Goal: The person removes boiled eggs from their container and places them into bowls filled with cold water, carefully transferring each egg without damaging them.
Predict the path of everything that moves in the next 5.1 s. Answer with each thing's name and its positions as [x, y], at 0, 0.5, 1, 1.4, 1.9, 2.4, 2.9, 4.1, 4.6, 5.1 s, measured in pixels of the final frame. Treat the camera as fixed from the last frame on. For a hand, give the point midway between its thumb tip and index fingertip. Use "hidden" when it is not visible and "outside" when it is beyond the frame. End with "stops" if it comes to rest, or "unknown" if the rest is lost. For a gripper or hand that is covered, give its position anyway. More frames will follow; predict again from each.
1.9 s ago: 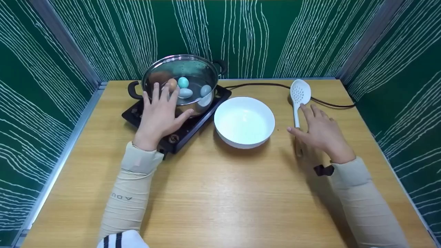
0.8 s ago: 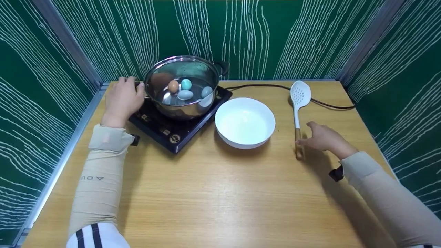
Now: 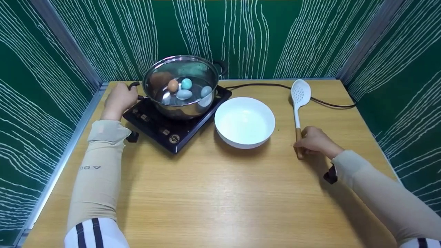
white slotted spoon with wooden handle: [296, 114] [297, 114] [299, 114] [299, 109] [290, 95] [279, 82] [263, 72] [225, 62] [217, 68] [213, 72]
right hand: [307, 140] [308, 135] [310, 132] [315, 125] [314, 114] [310, 101] [300, 89] [260, 73] [252, 76] [245, 78]

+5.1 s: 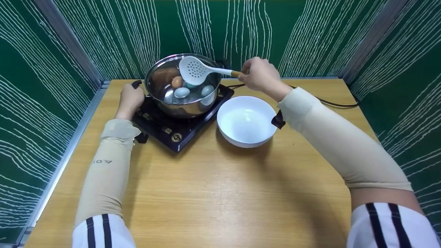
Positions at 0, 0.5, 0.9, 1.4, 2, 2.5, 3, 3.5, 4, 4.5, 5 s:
white slotted spoon with wooden handle: [216, 70] [210, 75] [203, 83] [197, 89] [193, 95] [192, 91] [203, 81] [215, 76] [226, 74] [239, 73] [253, 73]
pale grey-blue egg: [182, 92] [182, 92] [172, 97] [165, 99] [160, 96] [165, 89] [176, 76] [192, 72] [200, 70] [213, 68] [226, 68]
right hand: [249, 76] [243, 79] [235, 83] [229, 89] [225, 92] [227, 90] [242, 81] [254, 76] [268, 74] [283, 74] [298, 74]

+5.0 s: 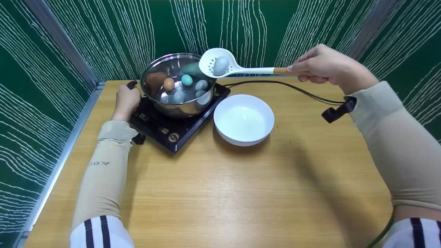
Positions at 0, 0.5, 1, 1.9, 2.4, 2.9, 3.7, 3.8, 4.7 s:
white slotted spoon with wooden handle: [249, 70] [262, 79] [271, 92] [270, 115] [270, 107] [276, 94] [267, 63] [261, 63] [220, 72]
pale grey-blue egg: [221, 66] [233, 76] [240, 92] [233, 129] stops
right hand: [294, 70] [312, 79] [321, 90] [311, 108] [312, 101] [319, 93] [311, 67] [306, 66] [261, 74]

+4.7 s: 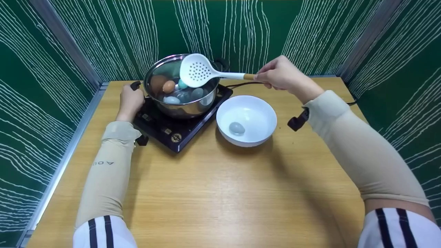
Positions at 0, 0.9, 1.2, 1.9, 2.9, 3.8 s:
white slotted spoon with wooden handle: [223, 74] [208, 82] [203, 84] [195, 93] [192, 94] [208, 83]
pale grey-blue egg: [172, 101] [172, 101] [172, 101] hidden [173, 92] [184, 83]
right hand: [264, 77] [242, 83] [237, 84] [228, 89] [229, 89] [248, 79]

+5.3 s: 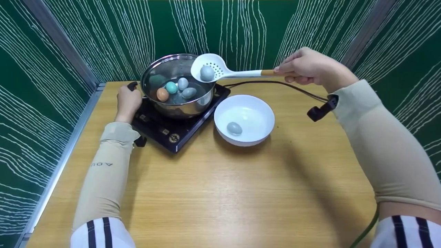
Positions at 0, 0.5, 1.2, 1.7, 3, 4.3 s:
white slotted spoon with wooden handle: [237, 74] [251, 77] [269, 86] [270, 103] [268, 111] [261, 81]
pale grey-blue egg: [207, 73] [219, 77] [235, 89] [237, 108] hidden [236, 119]
right hand: [282, 71] [297, 76] [319, 84] [318, 101] [314, 108] [311, 84]

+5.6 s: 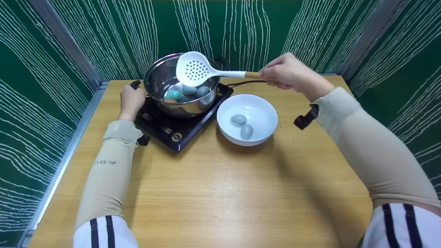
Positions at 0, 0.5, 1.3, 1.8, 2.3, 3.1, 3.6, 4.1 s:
white slotted spoon with wooden handle: [222, 73] [215, 74] [208, 79] [201, 88] [197, 92] [194, 89] [193, 90] [203, 82]
turquoise egg: [174, 94] [174, 94] [174, 94] [167, 101] [162, 99] [170, 93] [167, 90] [175, 80]
right hand: [269, 75] [254, 75] [242, 78] [233, 82] [231, 84] [227, 85] [231, 86] [242, 80]

